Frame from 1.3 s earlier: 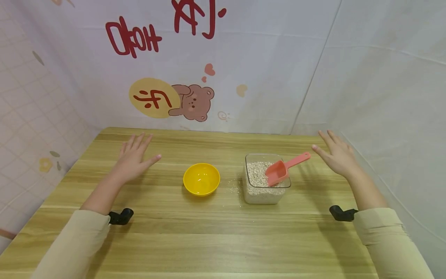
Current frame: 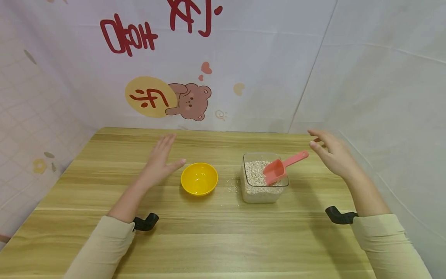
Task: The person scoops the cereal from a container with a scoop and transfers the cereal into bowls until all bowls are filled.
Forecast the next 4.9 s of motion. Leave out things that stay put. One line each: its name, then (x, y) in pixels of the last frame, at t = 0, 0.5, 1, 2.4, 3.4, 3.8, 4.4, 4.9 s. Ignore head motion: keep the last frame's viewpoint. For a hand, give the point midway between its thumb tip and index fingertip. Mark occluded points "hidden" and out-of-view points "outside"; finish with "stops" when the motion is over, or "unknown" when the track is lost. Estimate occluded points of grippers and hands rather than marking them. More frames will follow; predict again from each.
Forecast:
left hand: (180, 147) (193, 150) (209, 153) (247, 162) (252, 165) stops
right hand: (311, 136) (302, 142) (294, 149) (287, 159) (288, 165) (287, 165) (286, 167) (281, 168)

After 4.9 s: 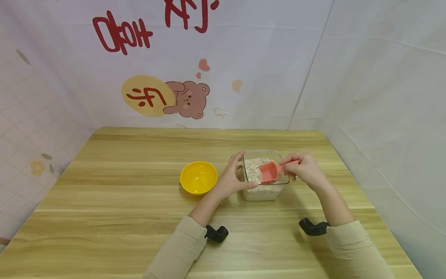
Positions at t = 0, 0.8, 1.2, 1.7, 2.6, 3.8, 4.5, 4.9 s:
pink plastic scoop: (275, 170) (272, 170) (272, 170) (272, 168) (273, 166) (277, 162) stops
right hand: (283, 168) (278, 169) (279, 168) (280, 166) (282, 164) (288, 160) stops

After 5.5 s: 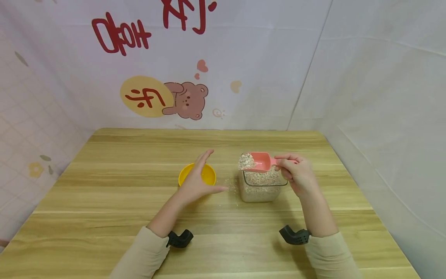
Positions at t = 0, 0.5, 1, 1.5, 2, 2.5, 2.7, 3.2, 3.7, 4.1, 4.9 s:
pink plastic scoop: (266, 161) (250, 160) (237, 159) (226, 162) (223, 163) (221, 162) stops
left hand: (220, 169) (198, 169) (190, 173) (190, 178) stops
right hand: (277, 160) (261, 159) (247, 157) (236, 159) (233, 160) (229, 159) (227, 159) (224, 162) (220, 163) (221, 162) (226, 161)

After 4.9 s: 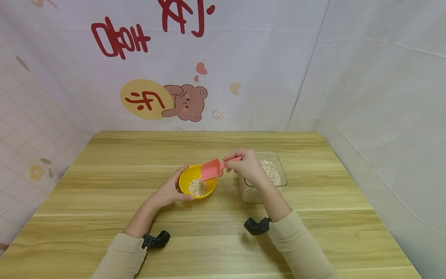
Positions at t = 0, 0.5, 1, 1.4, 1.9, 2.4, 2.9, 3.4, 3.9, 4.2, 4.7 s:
pink plastic scoop: (217, 167) (221, 165) (223, 165) (229, 163) (239, 158) (252, 154) (263, 154) (271, 155) (278, 157) (281, 158) (285, 160)
left hand: (191, 181) (191, 182) (190, 179) (193, 175) (202, 170) (215, 168) (229, 167) (242, 169) (248, 168) stops
right hand: (225, 163) (231, 163) (236, 163) (243, 160) (253, 156) (266, 152) (276, 153) (284, 154) (291, 156) (295, 157) (298, 159)

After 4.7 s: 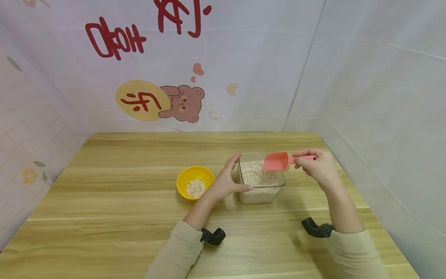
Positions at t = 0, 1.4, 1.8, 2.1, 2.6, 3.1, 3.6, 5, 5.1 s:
pink plastic scoop: (283, 160) (280, 159) (277, 162) (274, 165) (271, 168) stops
right hand: (296, 159) (283, 158) (280, 160) (277, 162) (274, 167) (275, 168) (273, 167) (278, 166) (278, 166)

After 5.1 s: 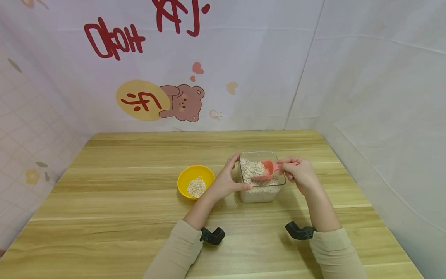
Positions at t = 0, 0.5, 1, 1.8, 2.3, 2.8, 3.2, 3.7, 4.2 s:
pink plastic scoop: (270, 169) (272, 167) (274, 165) (275, 162) (271, 162) (263, 162) (254, 160) (245, 160) (235, 159)
left hand: (248, 168) (247, 169) (243, 167) (237, 167) (226, 170) (214, 171) (203, 174) (192, 176) (189, 182)
right hand: (279, 165) (282, 163) (284, 163) (286, 161) (282, 160) (274, 160) (266, 159) (256, 158) (245, 157)

